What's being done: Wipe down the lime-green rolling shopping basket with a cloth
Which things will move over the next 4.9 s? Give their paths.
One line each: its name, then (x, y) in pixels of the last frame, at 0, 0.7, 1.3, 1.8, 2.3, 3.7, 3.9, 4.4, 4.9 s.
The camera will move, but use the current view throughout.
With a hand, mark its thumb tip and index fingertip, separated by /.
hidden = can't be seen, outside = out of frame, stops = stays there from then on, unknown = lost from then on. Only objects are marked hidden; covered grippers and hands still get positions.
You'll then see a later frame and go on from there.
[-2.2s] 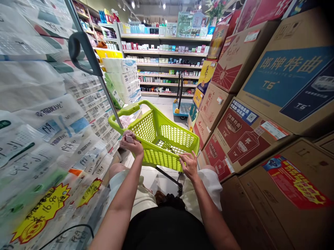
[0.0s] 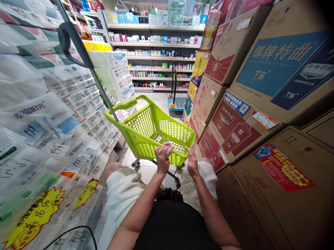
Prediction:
lime-green rolling shopping basket: (155, 133) (155, 134) (156, 133) (156, 131) (156, 134) (157, 136) (158, 136) (162, 133) (164, 134)
pale pink cloth: (165, 149) (169, 162) (182, 164) (185, 164) (170, 160) (141, 146) (143, 147) (146, 144) (139, 132)
left hand: (164, 156)/(166, 147) (170, 163)/(173, 159) (182, 166)/(185, 164) (185, 167)/(189, 165) (171, 160)/(173, 159) (143, 151)/(143, 146) (144, 150)/(143, 145) (147, 148)/(146, 142) (140, 138)/(138, 129)
right hand: (191, 154)/(185, 147) (191, 154)/(185, 148) (197, 153)/(190, 146) (200, 153)/(190, 146) (198, 153)/(186, 150) (180, 155)/(174, 153) (183, 152)/(178, 152) (175, 145)/(169, 145) (178, 146)/(174, 141)

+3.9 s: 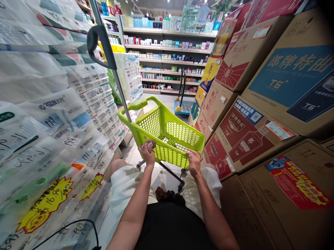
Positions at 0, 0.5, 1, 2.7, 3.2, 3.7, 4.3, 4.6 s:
lime-green rolling shopping basket: (165, 136) (169, 134) (171, 135) (171, 132) stops
pale pink cloth: (149, 146) (152, 144) (147, 131) (184, 148) (181, 152) (177, 144) (196, 146) (200, 149)
left hand: (150, 149)/(149, 144) (153, 147)/(153, 142) (148, 137)/(147, 127) (181, 152)/(187, 146) (180, 149)/(182, 145) (180, 149)/(181, 142) (192, 148)/(197, 145) (213, 157)/(213, 157)
right hand: (189, 155)/(183, 154) (182, 147)/(175, 146) (185, 148)/(181, 143) (213, 152)/(203, 147) (216, 153)/(204, 147) (216, 153)/(204, 148) (231, 158)/(218, 149) (237, 159)/(222, 150)

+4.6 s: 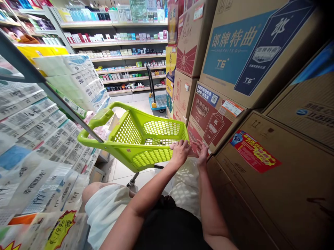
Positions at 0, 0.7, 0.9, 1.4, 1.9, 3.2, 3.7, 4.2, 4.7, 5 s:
pale pink cloth: (176, 146) (132, 149) (127, 150) (119, 160) (121, 162) (121, 165) (127, 163) (133, 162) (139, 161) (156, 156)
left hand: (190, 150)/(190, 150) (136, 152)/(136, 144) (130, 157)/(128, 149) (119, 163)/(119, 157) (123, 166)/(118, 159) (125, 163)/(121, 158) unknown
right hand: (209, 146)/(197, 141) (172, 149)/(167, 145) (172, 149)/(168, 146) (154, 148)/(151, 146) (155, 148)/(151, 147) (157, 150)/(155, 148) (158, 150)/(155, 148) (158, 150)/(155, 148) (160, 150)/(155, 148) (166, 148)/(158, 145)

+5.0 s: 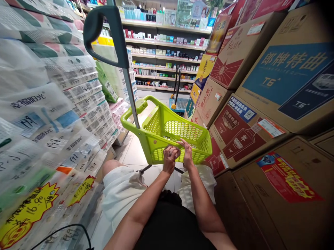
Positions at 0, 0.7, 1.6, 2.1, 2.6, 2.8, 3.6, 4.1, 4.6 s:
pale pink cloth: (173, 151) (160, 148) (148, 154) (142, 150) (134, 145) (130, 145) (125, 141) (148, 142) (144, 142)
left hand: (171, 156)/(177, 151) (161, 153)/(164, 148) (152, 156)/(150, 152) unknown
right hand: (187, 146)/(178, 142) (189, 147)/(178, 142) (186, 140)/(179, 141) (169, 140)/(170, 143) (172, 142)/(173, 145) (173, 143)/(173, 146) (164, 144)/(162, 143) (165, 144)/(163, 144) (166, 142)/(164, 143)

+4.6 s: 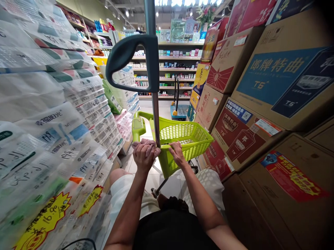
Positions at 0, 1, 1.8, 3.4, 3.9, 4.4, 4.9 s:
lime-green rolling shopping basket: (172, 140) (166, 137) (165, 136) (166, 137) (169, 137) (171, 136) (171, 135)
pale pink cloth: (148, 148) (153, 148) (167, 145) (146, 146) (141, 133) (156, 129) (163, 124)
left hand: (155, 149)/(152, 147) (161, 148)/(160, 149) (172, 146)/(169, 146) (162, 144)/(154, 136) (150, 132)/(148, 130) (164, 126)/(160, 127) (169, 125)/(165, 126)
right hand: (170, 147)/(167, 148) (168, 141)/(172, 147) (178, 140)/(179, 145) (179, 143)/(175, 151) (185, 140)/(185, 147) (184, 138)/(186, 146) (188, 139)/(186, 145)

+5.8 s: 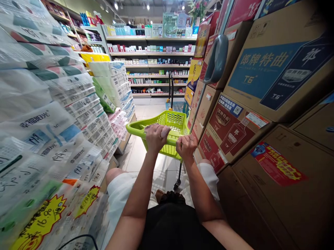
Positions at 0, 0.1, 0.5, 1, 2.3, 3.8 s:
lime-green rolling shopping basket: (164, 133) (163, 134) (163, 133) (162, 134) (171, 132) (172, 131)
pale pink cloth: (162, 131) (156, 137) (140, 142) (143, 145) (153, 131) (149, 143)
left hand: (168, 130)/(165, 130) (165, 137)/(163, 136) (146, 138)/(142, 139) (141, 142)/(137, 142) (162, 130)/(155, 134) (160, 147)/(158, 144)
right hand: (180, 138)/(179, 144) (181, 138)/(180, 144) (181, 138)/(182, 145) (182, 139)/(182, 145) (186, 134)/(186, 137) (179, 135)/(177, 130)

